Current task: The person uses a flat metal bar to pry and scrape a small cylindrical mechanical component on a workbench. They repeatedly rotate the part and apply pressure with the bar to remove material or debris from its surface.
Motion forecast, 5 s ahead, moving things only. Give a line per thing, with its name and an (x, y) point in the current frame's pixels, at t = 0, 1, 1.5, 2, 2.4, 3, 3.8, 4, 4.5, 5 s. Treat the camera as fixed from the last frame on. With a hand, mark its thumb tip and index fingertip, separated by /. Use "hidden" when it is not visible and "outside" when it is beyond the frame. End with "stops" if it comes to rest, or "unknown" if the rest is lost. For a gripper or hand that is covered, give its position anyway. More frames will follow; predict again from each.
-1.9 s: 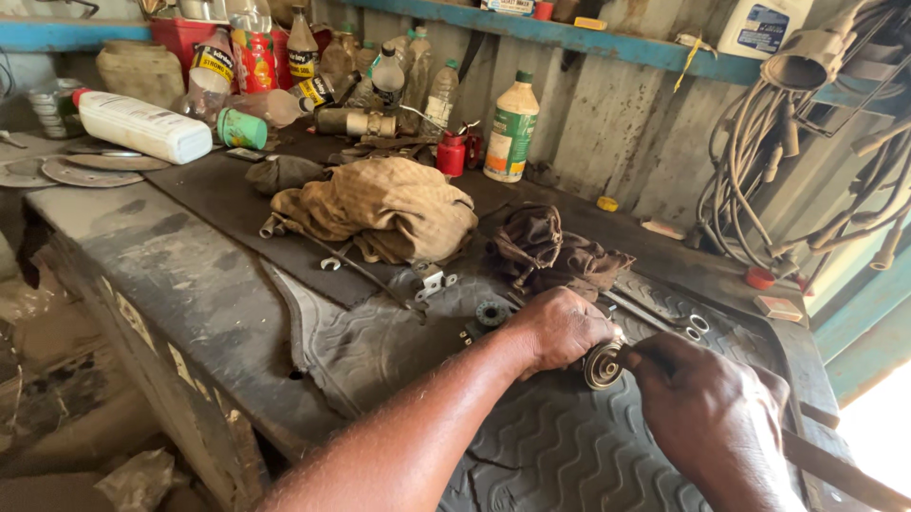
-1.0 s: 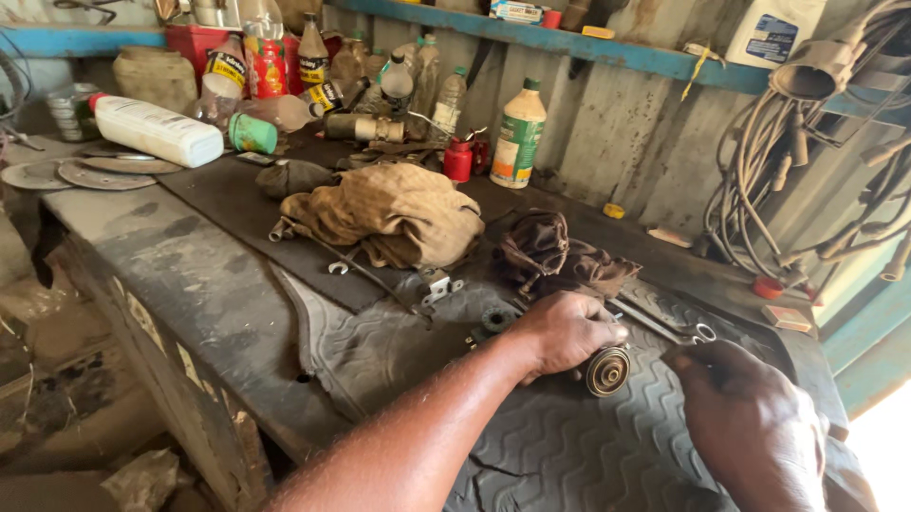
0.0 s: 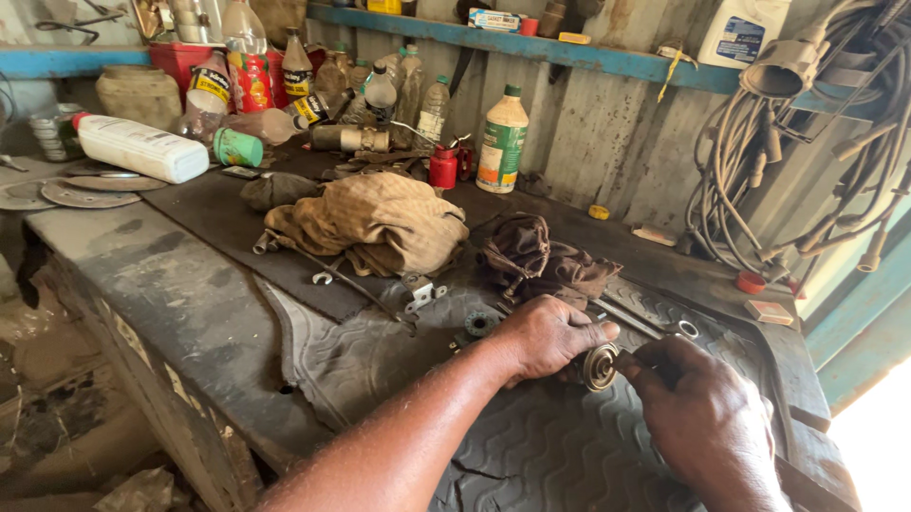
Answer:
flat metal bar: (797, 486) (790, 472) (791, 466) (792, 478) (793, 489) (795, 503) (806, 489) (804, 483) (785, 506) (791, 510)
right hand: (622, 362)/(641, 360) (625, 361)/(640, 358) (620, 364)/(633, 360) (622, 384)/(630, 380) (612, 371)/(627, 371) (615, 380)/(628, 381) (621, 393)/(620, 376) (611, 390)/(613, 375) (610, 377)/(626, 372) (604, 377)/(617, 375)

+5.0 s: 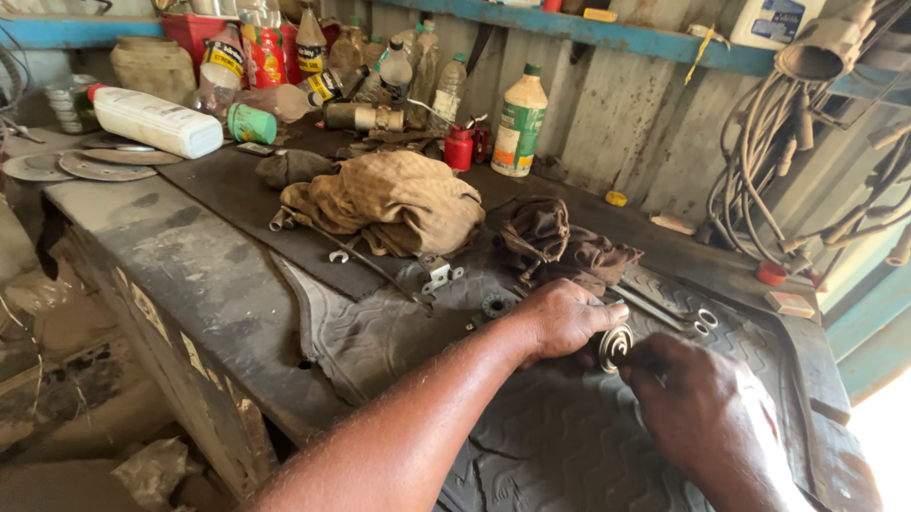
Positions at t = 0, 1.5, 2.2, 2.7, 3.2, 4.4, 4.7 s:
flat metal bar: (809, 501) (813, 477) (814, 484) (813, 485) (813, 483) (782, 480) (809, 486)
right hand: (620, 363)/(633, 361) (620, 390)/(630, 381) (624, 384)/(632, 373) (620, 382)/(627, 370) (628, 380)/(633, 375) (615, 350)/(625, 349) (653, 337)/(671, 325)

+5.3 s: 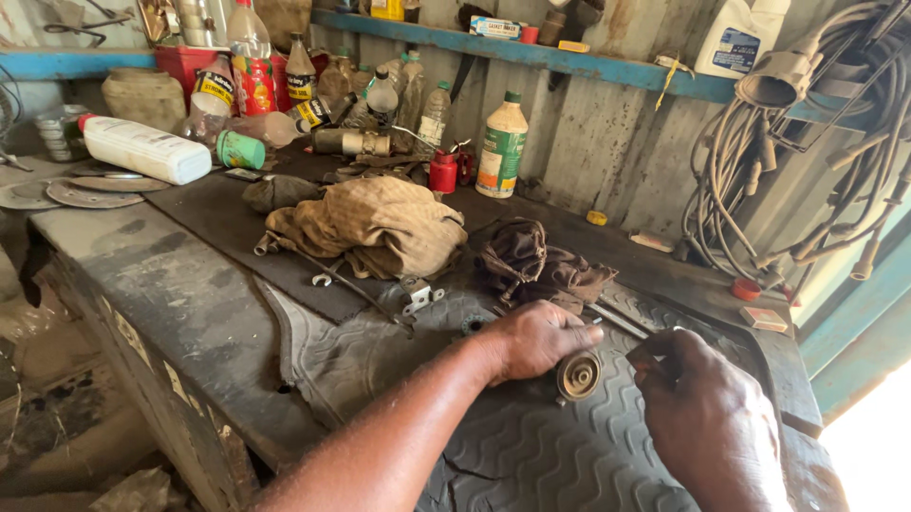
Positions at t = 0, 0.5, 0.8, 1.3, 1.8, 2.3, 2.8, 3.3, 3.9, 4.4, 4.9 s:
cylindrical metal component with round grooved end: (578, 375) (578, 373) (584, 375) (584, 375) (585, 376) (585, 377) (581, 377) (592, 378) (593, 382) (591, 362) (590, 359)
flat metal bar: hidden hidden hidden (783, 481) (792, 488) (795, 484) (780, 448) (792, 475) (795, 503) stops
left hand: (601, 334)/(583, 356) (586, 334)/(580, 357) (588, 344)/(582, 360) (592, 342)/(580, 354) (594, 343)/(584, 361) (596, 344)/(584, 359) (595, 343)/(588, 360) (618, 343)/(583, 363) (574, 378)/(587, 376) (591, 403)/(600, 354) (593, 403)/(601, 353)
right hand: (638, 368)/(649, 357) (614, 376)/(624, 370) (607, 391)/(622, 384) (600, 389)/(614, 384) (609, 383)/(620, 378) (610, 373)/(623, 373) (592, 383)/(601, 370) (615, 369)/(641, 355) (622, 377)/(637, 371) (633, 375)/(642, 369) (634, 370)/(643, 365)

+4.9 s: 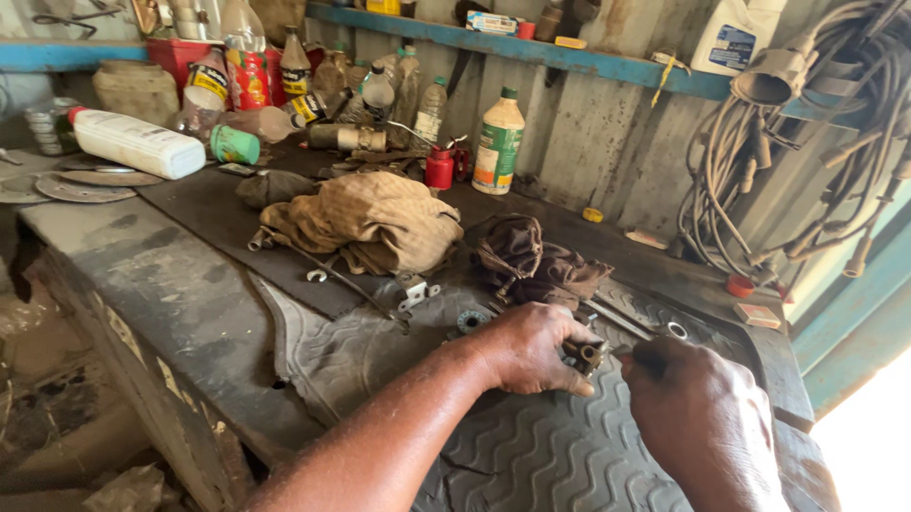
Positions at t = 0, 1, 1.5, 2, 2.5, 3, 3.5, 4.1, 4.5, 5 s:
flat metal bar: (790, 495) (784, 491) (784, 491) (790, 509) (788, 488) (793, 492) (786, 508) (782, 506) (606, 388) (623, 377)
left hand: (587, 400)/(594, 350) (595, 401)/(595, 353) (597, 380)/(589, 349) (587, 359)/(589, 352) (593, 345)/(590, 348) (596, 350)/(597, 349) (594, 350)/(595, 348) (597, 347)/(591, 351) (597, 351)/(595, 350) (602, 356)/(599, 345)
right hand: (627, 366)/(636, 362) (620, 365)/(629, 361) (613, 378)/(624, 373) (624, 375)/(634, 369) (605, 372)/(608, 366) (614, 367)/(614, 363) (618, 366)/(623, 363) (617, 376)/(616, 377) (600, 380)/(613, 388) (644, 374)/(658, 377)

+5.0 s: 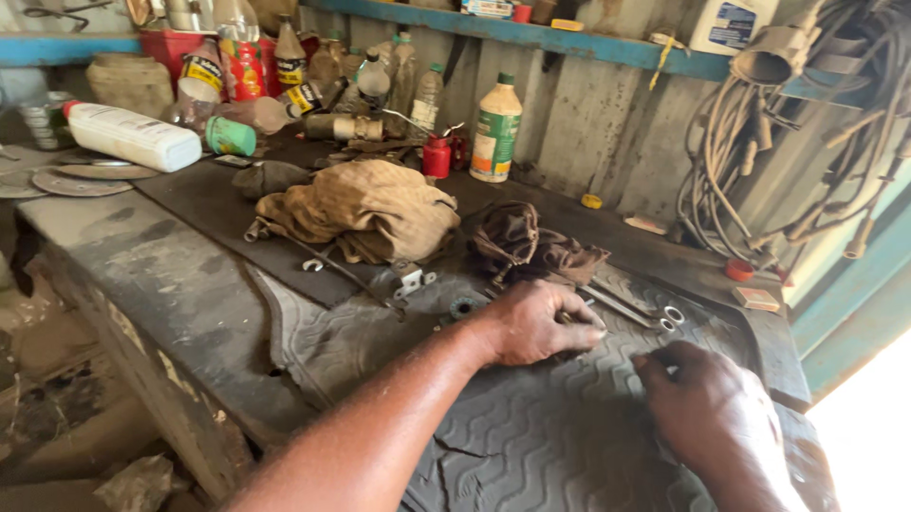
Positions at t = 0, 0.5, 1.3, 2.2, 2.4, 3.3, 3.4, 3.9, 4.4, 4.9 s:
cylindrical metal component with round grooved end: (574, 336) (580, 353) (571, 353) (572, 313) stops
flat metal bar: (616, 361) (635, 350) hidden (720, 439) stops
left hand: (598, 341)/(595, 331) (591, 347)/(592, 320) (600, 350)/(603, 304) (581, 367)/(611, 301) (577, 362)/(607, 294) (561, 350)/(599, 291) (561, 350)/(599, 292) (561, 356)/(600, 298) (574, 372)/(616, 316) (566, 372)/(610, 308)
right hand: (640, 358)/(655, 361) (628, 350)/(644, 341) (581, 359)/(598, 323) (541, 372)/(535, 338) (542, 370)/(535, 331) (573, 364)/(535, 332) (569, 359)/(535, 337) (556, 355)/(535, 348) (554, 348)/(543, 364) (620, 336)/(546, 346)

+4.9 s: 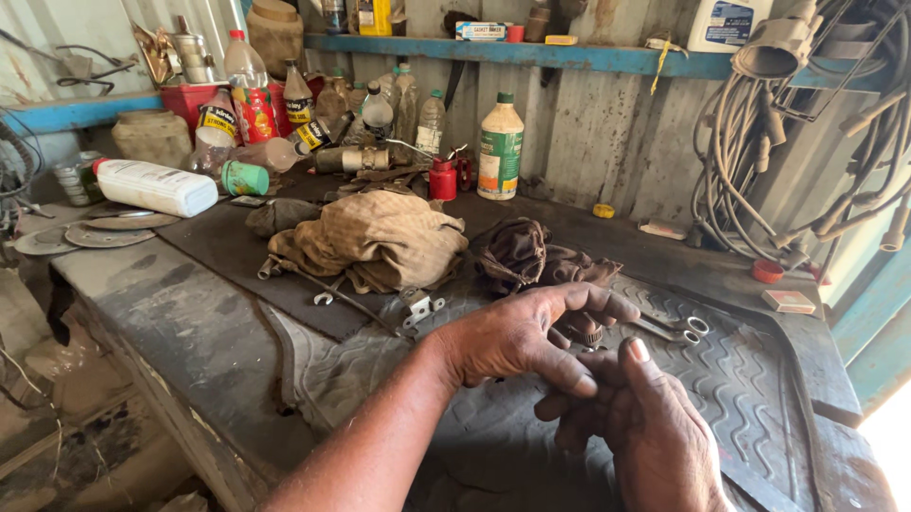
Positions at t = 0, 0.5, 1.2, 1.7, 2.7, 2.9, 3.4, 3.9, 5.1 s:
cylindrical metal component with round grooved end: (584, 333) (584, 333) (594, 371) (599, 378) (609, 408) (602, 410) (609, 413) (609, 406) (622, 413)
flat metal bar: (747, 479) (747, 479) (641, 394) (661, 358) (656, 362) (644, 361) (651, 346) (649, 367) hidden
left hand: (582, 394)/(626, 323) (589, 395)/(628, 324) (577, 404)/(599, 341) (592, 408)/(610, 349) (625, 401)/(609, 386) (620, 393)/(615, 382) (604, 371)/(603, 369) (600, 449)/(650, 387) (653, 378)/(628, 397)
right hand: (639, 352)/(563, 366) (591, 365)/(566, 378) (647, 394)/(674, 396) (675, 368)/(704, 371) (666, 375)/(690, 372) (659, 381)/(686, 385) (665, 366)/(695, 359) (658, 376)/(670, 366) (678, 459)/(657, 416)

